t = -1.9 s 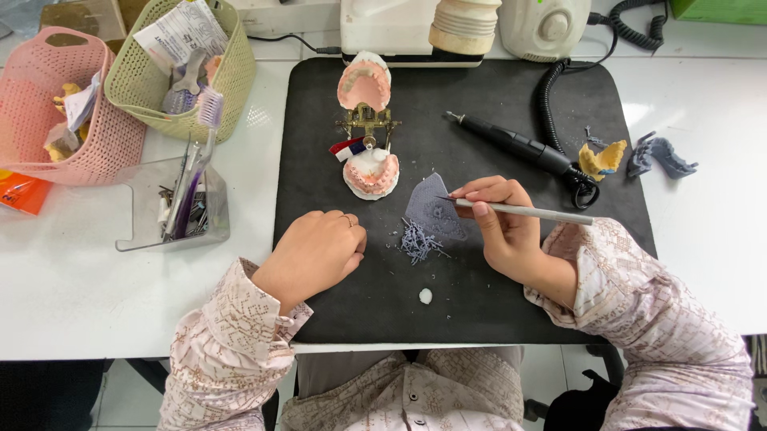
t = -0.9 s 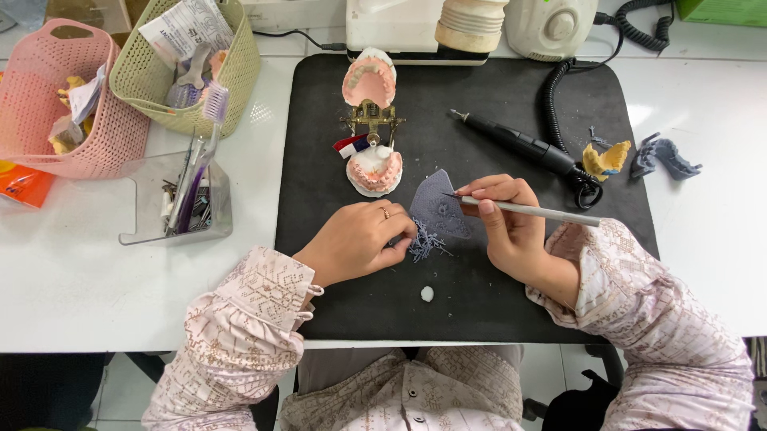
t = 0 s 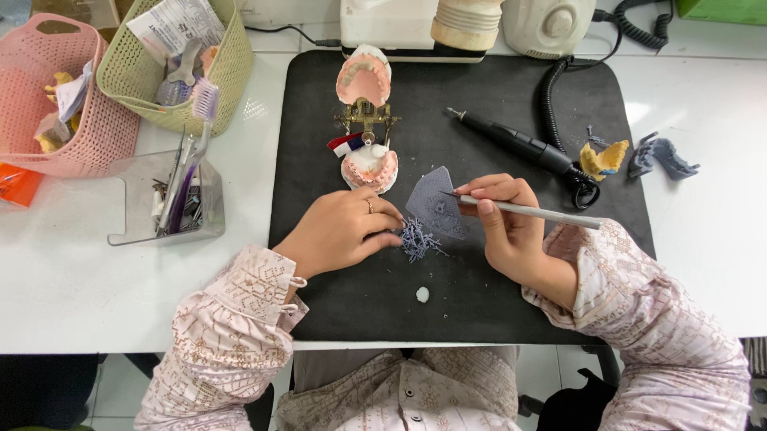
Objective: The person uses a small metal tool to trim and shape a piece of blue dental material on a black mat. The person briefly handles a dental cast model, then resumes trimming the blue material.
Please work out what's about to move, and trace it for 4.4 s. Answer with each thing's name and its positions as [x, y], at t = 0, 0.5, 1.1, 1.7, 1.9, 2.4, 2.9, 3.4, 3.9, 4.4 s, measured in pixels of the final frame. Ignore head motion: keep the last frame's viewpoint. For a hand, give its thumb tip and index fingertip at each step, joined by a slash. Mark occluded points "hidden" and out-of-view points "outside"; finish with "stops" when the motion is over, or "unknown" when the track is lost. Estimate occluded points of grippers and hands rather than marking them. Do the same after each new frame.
silver craft knife: [524, 210] [523, 210] [525, 210] [524, 209] [524, 208] [523, 219] [509, 221] [514, 231] [501, 232] [504, 225]
flat blue dental resin piece: [435, 204] [436, 203] [439, 203] [438, 202] [437, 202] [435, 212] [421, 241] [421, 241] [425, 244] [431, 229]
left hand: [394, 245]/[395, 229] [384, 240]/[378, 236] [413, 239]/[413, 234] [419, 247]/[409, 234] [421, 249]/[412, 237] [409, 222]/[408, 193] [412, 211]/[419, 204] [387, 220]/[404, 168] [414, 246]/[385, 160] [416, 233]/[378, 152]
right hand: [483, 202]/[480, 195] [483, 203]/[480, 195] [484, 202]/[481, 195] [483, 201]/[480, 194] [483, 203]/[479, 194] [484, 212]/[477, 204] [474, 215]/[468, 207] [475, 223]/[470, 209] [463, 229]/[454, 224] [468, 222]/[462, 219]

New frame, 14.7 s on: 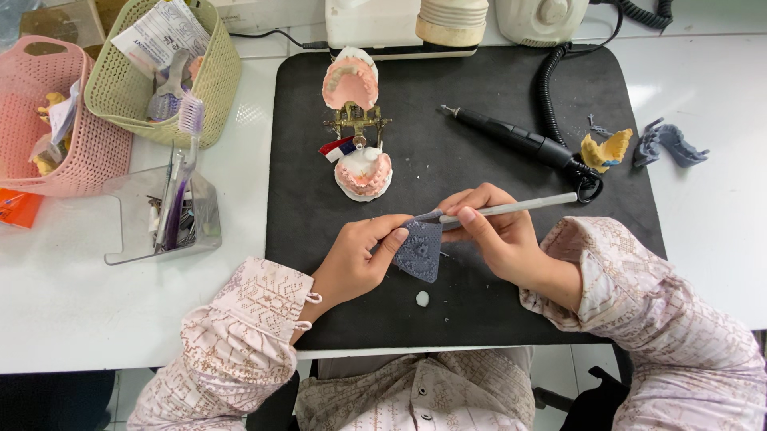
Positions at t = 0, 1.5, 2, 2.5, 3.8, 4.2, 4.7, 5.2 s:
flat blue dental resin piece: [419, 248] [426, 227] [426, 232] [424, 231] [431, 231] [434, 228] stops

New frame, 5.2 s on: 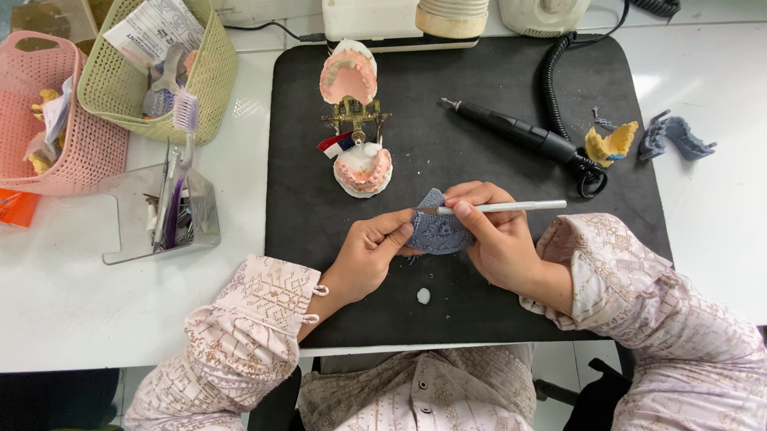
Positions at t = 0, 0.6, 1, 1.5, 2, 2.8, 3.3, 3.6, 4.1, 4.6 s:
flat blue dental resin piece: [437, 225] [436, 224] [437, 223] [435, 221] [431, 227] [427, 222] [422, 227] [420, 234] [421, 237] [426, 236]
left hand: [408, 225]/[429, 213] [409, 224]/[431, 213] [407, 224]/[429, 212] [406, 223]/[428, 209] [403, 223]/[424, 211] [409, 225]/[429, 208] [411, 228]/[430, 217] [410, 229]/[430, 225] [413, 232]/[432, 231] [417, 233]/[435, 231]

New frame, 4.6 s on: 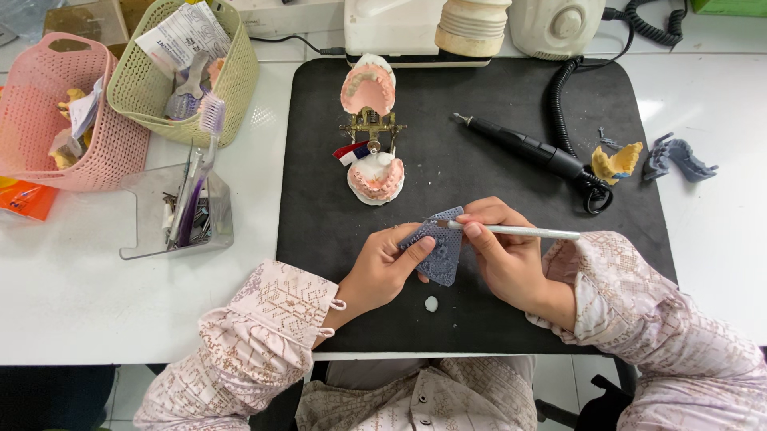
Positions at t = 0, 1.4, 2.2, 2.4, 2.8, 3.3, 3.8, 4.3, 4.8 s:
flat blue dental resin piece: [437, 245] [423, 231] [423, 239] [420, 236] [421, 239] [424, 246] stops
left hand: [429, 242]/[445, 241] [427, 232]/[429, 218] [418, 241]/[427, 236] [414, 235]/[427, 228] [414, 235]/[426, 222] [415, 242]/[428, 228] stops
right hand: [474, 229]/[468, 225] [470, 220]/[458, 217] [481, 226]/[468, 221] [482, 220]/[470, 217] [489, 217]/[477, 218] [489, 219]/[477, 221] [483, 222]/[475, 226] [478, 223]/[473, 229] [485, 222]/[474, 225]

